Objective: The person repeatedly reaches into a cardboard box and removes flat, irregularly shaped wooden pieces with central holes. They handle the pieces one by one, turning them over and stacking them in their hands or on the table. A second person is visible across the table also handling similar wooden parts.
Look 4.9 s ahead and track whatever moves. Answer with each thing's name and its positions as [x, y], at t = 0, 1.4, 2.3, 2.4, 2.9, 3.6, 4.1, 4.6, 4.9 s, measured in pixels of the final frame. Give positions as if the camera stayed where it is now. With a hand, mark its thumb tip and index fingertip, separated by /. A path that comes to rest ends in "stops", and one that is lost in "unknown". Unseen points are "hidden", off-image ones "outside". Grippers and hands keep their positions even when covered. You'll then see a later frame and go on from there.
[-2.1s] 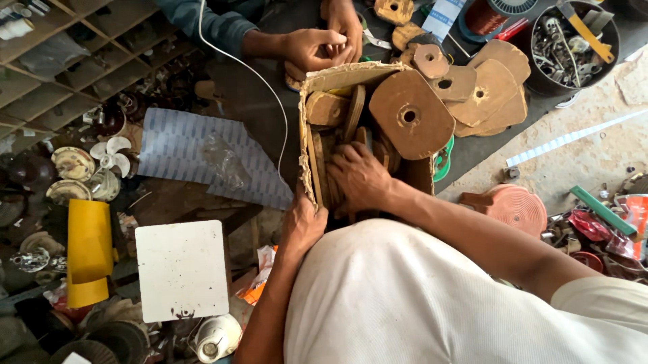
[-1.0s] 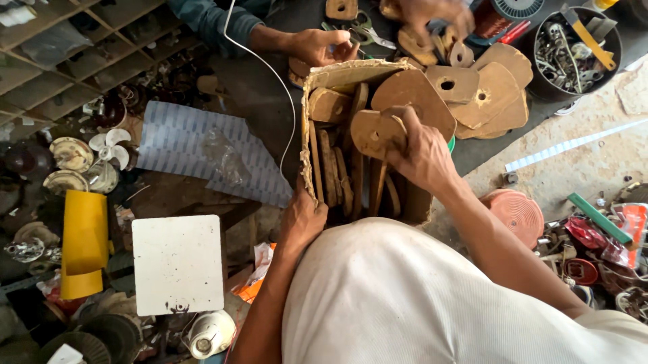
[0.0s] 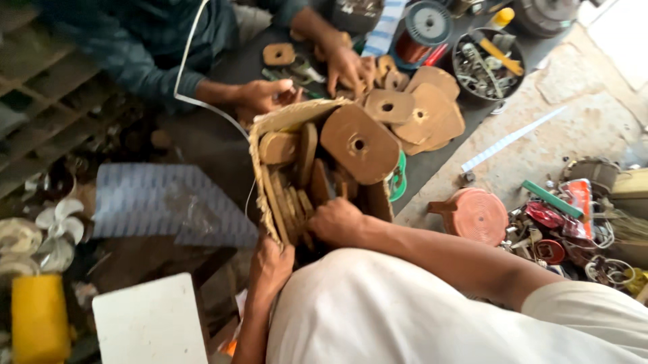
thick oval wooden piece: [307, 152] [307, 152] [307, 152] [307, 152] [307, 152] [290, 182] [287, 154] [303, 159] [301, 161]
dark grey-edged plate: hidden hidden [334, 238] [335, 242] [339, 247] [304, 223] stops
left hand: [287, 242]/[270, 218] [285, 260]/[254, 248] [321, 253]/[315, 246] [321, 252]/[314, 243] [341, 249]/[312, 237] [329, 242]/[304, 227] [328, 237]/[299, 225] stops
right hand: [321, 231]/[324, 230] [320, 208]/[310, 216] [328, 203]/[314, 212] [331, 205]/[314, 213] [326, 221]/[311, 217] [292, 149]/[295, 147] [310, 121]/[296, 108] [316, 130]/[303, 125] [297, 131]/[301, 128]

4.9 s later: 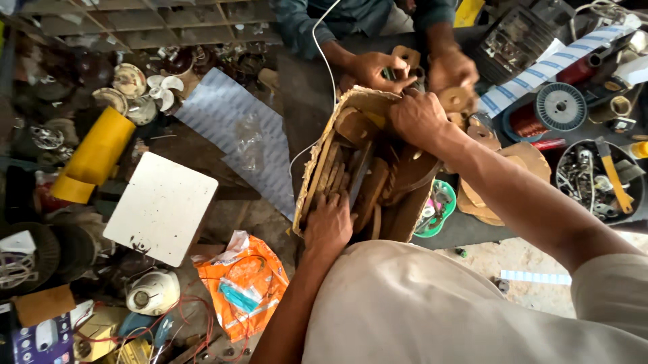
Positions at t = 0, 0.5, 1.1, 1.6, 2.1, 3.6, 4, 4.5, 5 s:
large dark brown plate with a hole: [415, 160] [415, 160] [431, 158] [403, 165] [373, 173] [366, 180] hidden hidden hidden
thick oval wooden piece: [404, 113] [400, 113] [366, 133] stops
left hand: [356, 217]/[343, 193] [355, 215]/[343, 188] [349, 213]/[334, 176] [357, 227]/[354, 197] [358, 241]/[351, 224] [350, 216]/[335, 216] [357, 215]/[339, 212] [355, 215]/[337, 209] [360, 215]/[337, 206]
right hand: [400, 116]/[404, 117] [417, 107]/[410, 100] [435, 159]/[449, 126] [412, 163]/[425, 162] [374, 173]/[379, 163] [360, 194]/[361, 182] [386, 171]/[386, 156] [377, 167]/[384, 157] [377, 177]/[381, 158]

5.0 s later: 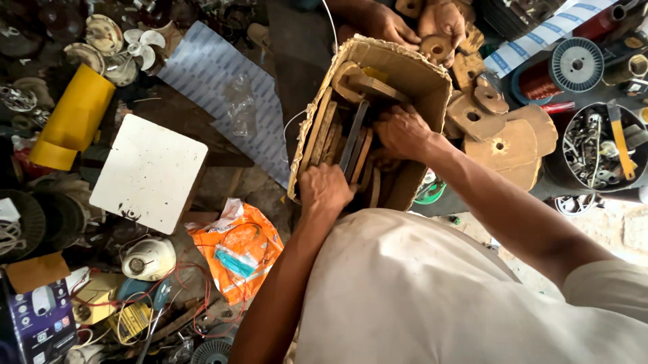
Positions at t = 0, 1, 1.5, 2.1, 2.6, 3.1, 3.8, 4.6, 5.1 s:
stack of oval wooden pieces: hidden hidden hidden hidden hidden [377, 117] [349, 165] [338, 163] [337, 165]
left hand: [357, 186]/[334, 177] [354, 180]/[331, 178] [354, 184]/[332, 183] [350, 183]/[331, 182] [351, 182]/[332, 181] [323, 138]/[353, 122] [311, 153]/[341, 133] [309, 153]/[328, 134] [309, 153]/[330, 137]
right hand: [376, 147]/[380, 127] [414, 120]/[411, 116] [379, 186]/[380, 181] [373, 190]/[381, 184] [377, 179]/[368, 181] [399, 111]/[386, 77] [356, 161]/[351, 120] [394, 159]/[386, 116] [411, 124]/[422, 127]

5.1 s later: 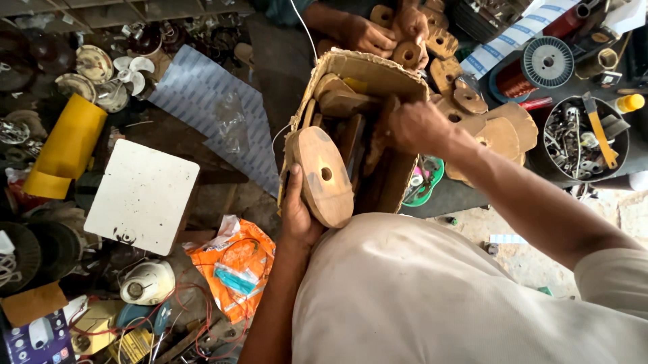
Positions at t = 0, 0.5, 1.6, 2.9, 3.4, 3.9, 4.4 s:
left hand: [292, 167]/[312, 148] [291, 170]/[310, 151] [308, 172]/[324, 154] [327, 181]/[300, 143] [329, 184]/[296, 143] [328, 184]/[298, 143] [330, 181]/[302, 144]
right hand: [393, 126]/[405, 128] [396, 131]/[384, 126] [404, 135]/[398, 120] [336, 214]/[326, 141] [337, 218]/[321, 158] stops

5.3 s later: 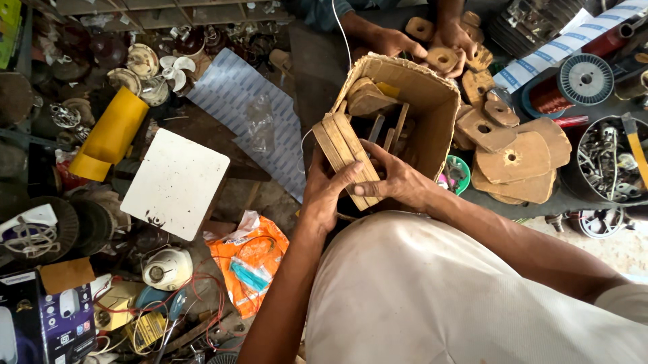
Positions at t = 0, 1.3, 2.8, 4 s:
stack of oval wooden pieces: [346, 161] [349, 166] [347, 167] [355, 171]
left hand: [358, 167]/[333, 131] [361, 176]/[344, 141] [351, 178]/[336, 145] [367, 180]/[345, 142]
right hand: [356, 193]/[360, 142] [362, 205]/[353, 147] [372, 179]/[364, 146] [368, 199]/[350, 135]

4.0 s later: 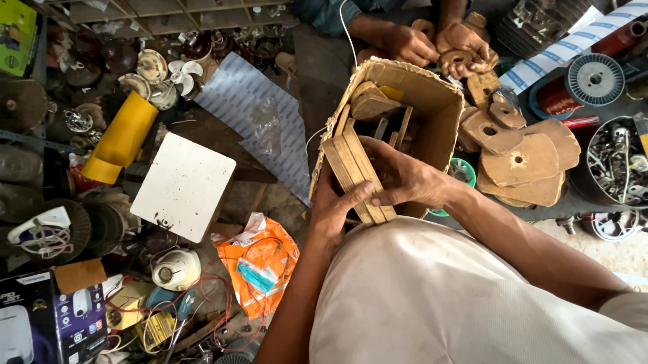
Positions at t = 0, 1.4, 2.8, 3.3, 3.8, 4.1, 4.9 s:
stack of oval wooden pieces: [358, 176] [356, 170] [341, 168] [341, 165] [342, 166] [345, 170] [310, 182]
left hand: [370, 184]/[348, 147] [366, 175]/[344, 141] [351, 169]/[330, 145] [353, 171]/[340, 146] [354, 173]/[336, 145] [360, 177]/[340, 145] [300, 188]/[296, 164]
right hand: [372, 204]/[352, 140] [358, 203]/[352, 135] [353, 191]/[351, 152] [353, 192]/[351, 144] [354, 197]/[349, 144] [354, 207]/[346, 153] [372, 168]/[361, 136]

